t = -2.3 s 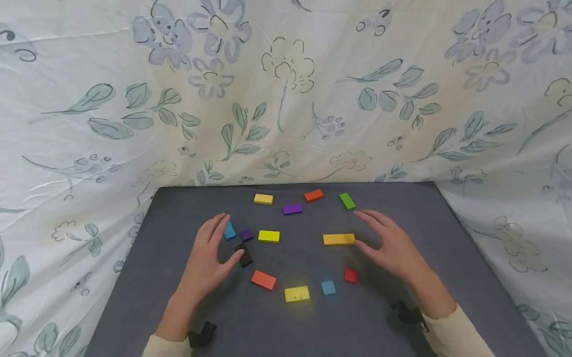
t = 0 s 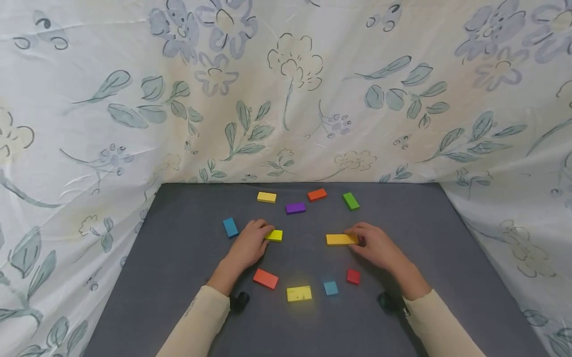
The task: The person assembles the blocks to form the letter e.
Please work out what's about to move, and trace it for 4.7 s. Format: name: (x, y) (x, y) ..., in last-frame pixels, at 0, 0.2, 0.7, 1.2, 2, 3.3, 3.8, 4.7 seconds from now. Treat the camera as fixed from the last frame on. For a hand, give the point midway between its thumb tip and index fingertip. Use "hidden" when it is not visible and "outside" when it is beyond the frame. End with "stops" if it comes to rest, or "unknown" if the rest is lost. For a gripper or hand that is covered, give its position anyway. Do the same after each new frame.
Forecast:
bright yellow rectangular block: (273, 235) (272, 236) (272, 235) (277, 234) (285, 233) (292, 245) stops
long orange-yellow block: (342, 239) (341, 240) (340, 239) (338, 236) (330, 236) (318, 246) stops
left hand: (273, 236) (273, 237) (273, 236) (277, 235) (286, 234) (293, 246) stops
right hand: (349, 243) (349, 244) (347, 243) (345, 241) (339, 240) (325, 250) stops

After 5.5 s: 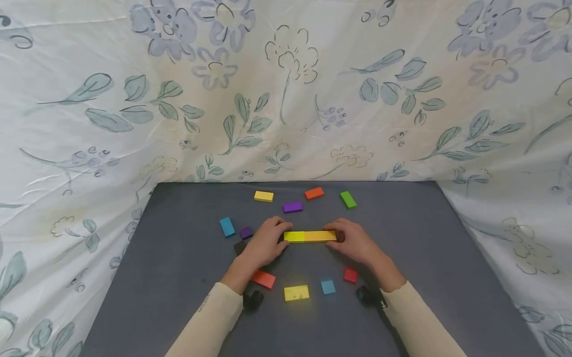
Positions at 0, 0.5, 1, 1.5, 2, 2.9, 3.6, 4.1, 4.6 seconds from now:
small dark purple square block: (246, 232) (246, 232) (246, 232) (246, 232) (244, 229) (252, 227) (264, 229) (270, 229) (277, 232)
left hand: (293, 236) (272, 223) (255, 224) (250, 229) (248, 230) (258, 228) (270, 231) (277, 231) (282, 235)

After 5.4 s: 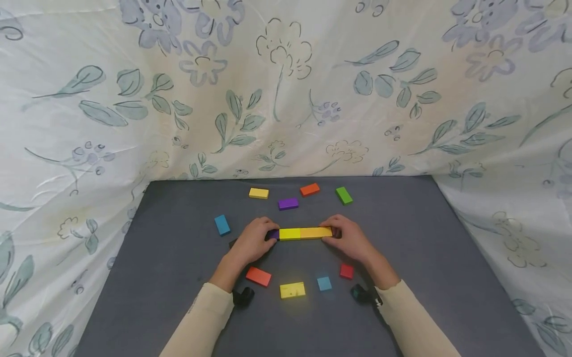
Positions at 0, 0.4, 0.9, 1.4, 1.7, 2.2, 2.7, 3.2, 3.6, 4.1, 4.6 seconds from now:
left hand: (281, 236) (280, 236) (281, 235) (286, 232) (302, 239) (311, 248) (313, 251) (311, 254) unknown
right hand: (324, 234) (323, 234) (323, 234) (323, 232) (323, 232) (323, 232) (324, 231) (332, 222) (346, 208) (351, 197) (352, 198)

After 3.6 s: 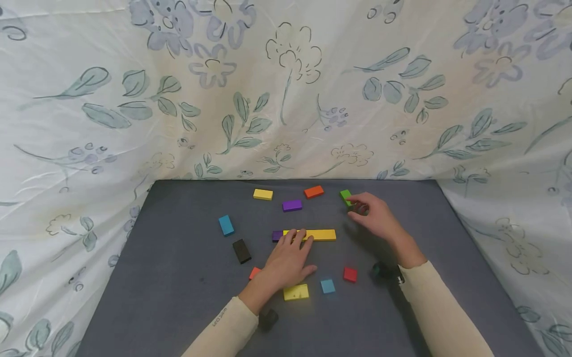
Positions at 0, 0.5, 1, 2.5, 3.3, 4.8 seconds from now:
right hand: (351, 207) (355, 196) (356, 197) (353, 197) (354, 201) (351, 207)

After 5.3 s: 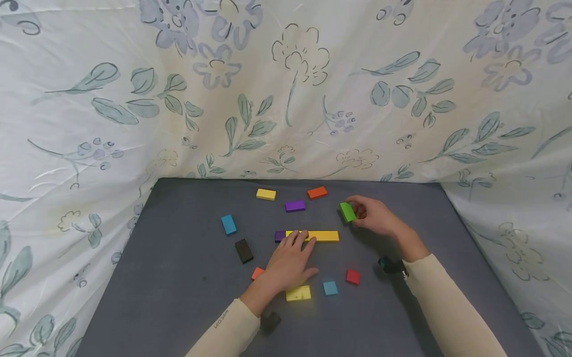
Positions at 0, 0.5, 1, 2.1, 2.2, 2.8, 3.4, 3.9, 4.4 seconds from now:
green rectangular block: (348, 212) (345, 215) (342, 218) stops
right hand: (352, 213) (350, 216) (347, 219) (341, 222) (342, 222) (341, 222) (341, 223) (341, 221) (346, 217)

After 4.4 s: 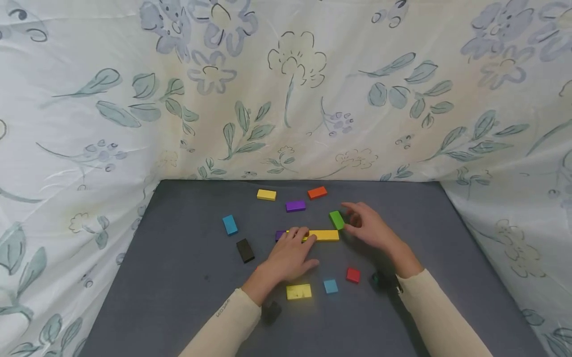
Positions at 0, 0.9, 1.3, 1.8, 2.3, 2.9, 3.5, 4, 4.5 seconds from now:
left hand: (320, 251) (304, 204) (303, 194) (307, 190) (310, 187) (318, 190) stops
right hand: (346, 216) (326, 237) (312, 247) stops

